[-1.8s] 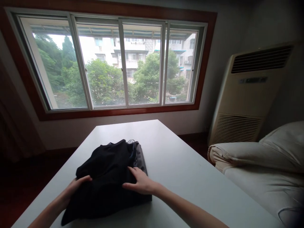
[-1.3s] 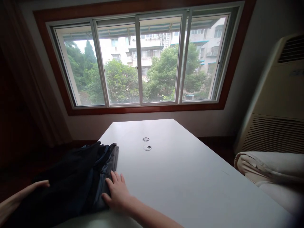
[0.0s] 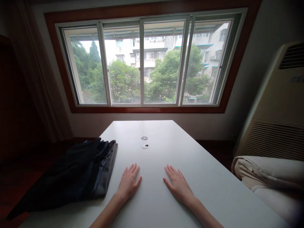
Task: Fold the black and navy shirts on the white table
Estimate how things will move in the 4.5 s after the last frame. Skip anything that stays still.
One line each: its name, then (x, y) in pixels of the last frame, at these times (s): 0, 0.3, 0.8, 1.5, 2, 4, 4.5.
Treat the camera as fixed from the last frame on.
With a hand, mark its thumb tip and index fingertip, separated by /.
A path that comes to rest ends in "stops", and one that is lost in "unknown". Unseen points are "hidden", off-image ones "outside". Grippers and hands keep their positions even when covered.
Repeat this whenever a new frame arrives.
black polo shirt: (62, 174) (62, 174) (62, 174) (65, 171) (81, 172) (123, 185) (143, 162)
left hand: (141, 176)/(141, 167) (122, 171)/(125, 161) (103, 170)/(107, 162) (87, 154)/(84, 155) (117, 154)/(118, 157) unknown
right hand: (165, 178)/(165, 167) (166, 177)/(166, 169) (166, 177)/(165, 169) (166, 177)/(165, 169) (164, 177)/(163, 169) (151, 156)/(151, 156) (161, 143)/(161, 143)

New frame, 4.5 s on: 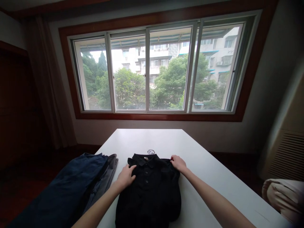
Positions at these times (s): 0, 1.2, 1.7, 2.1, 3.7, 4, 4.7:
black polo shirt: (150, 190) (157, 173) (157, 179) (155, 183) outside outside outside
left hand: (134, 177)/(135, 166) (152, 195)/(156, 182) (135, 202)/(140, 200) (156, 219)/(160, 216) outside unknown
right hand: (172, 161)/(171, 161) (175, 160)/(167, 155) (181, 162)/(173, 161) (171, 167)/(166, 167) outside outside outside

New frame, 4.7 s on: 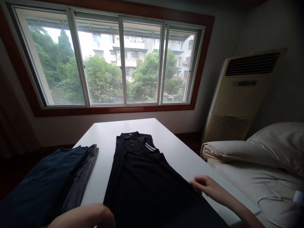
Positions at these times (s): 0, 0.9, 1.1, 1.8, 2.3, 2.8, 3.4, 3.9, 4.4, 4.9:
black polo shirt: (147, 184) (141, 161) (142, 158) (143, 156) (142, 159) (139, 161) (142, 164) (145, 161) (146, 168) (151, 183)
right hand: (189, 181)/(197, 192) (155, 142)/(151, 139) (158, 140)/(154, 139) (159, 137)/(157, 137) (153, 142)/(155, 140) (153, 143)/(155, 140) (153, 142)/(155, 139) (169, 135)/(166, 130) (171, 153)/(170, 148) (203, 201)/(198, 187)

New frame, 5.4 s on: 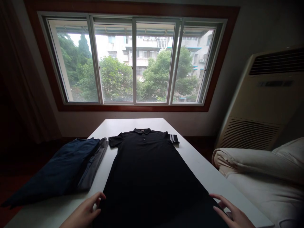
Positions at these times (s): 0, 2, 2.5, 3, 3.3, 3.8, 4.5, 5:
black polo shirt: (152, 177) (151, 164) (148, 160) (148, 160) (148, 160) (143, 154) (145, 158) (145, 159)
left hand: (100, 210)/(106, 200) (128, 147)/(127, 143) (108, 141)/(109, 140) stops

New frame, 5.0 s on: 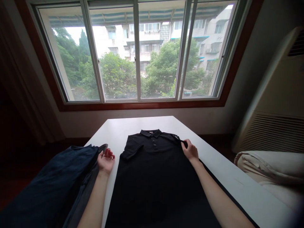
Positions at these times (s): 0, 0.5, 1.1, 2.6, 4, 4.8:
black polo shirt: (159, 179) (159, 178) hidden (158, 180) (160, 177) (156, 169)

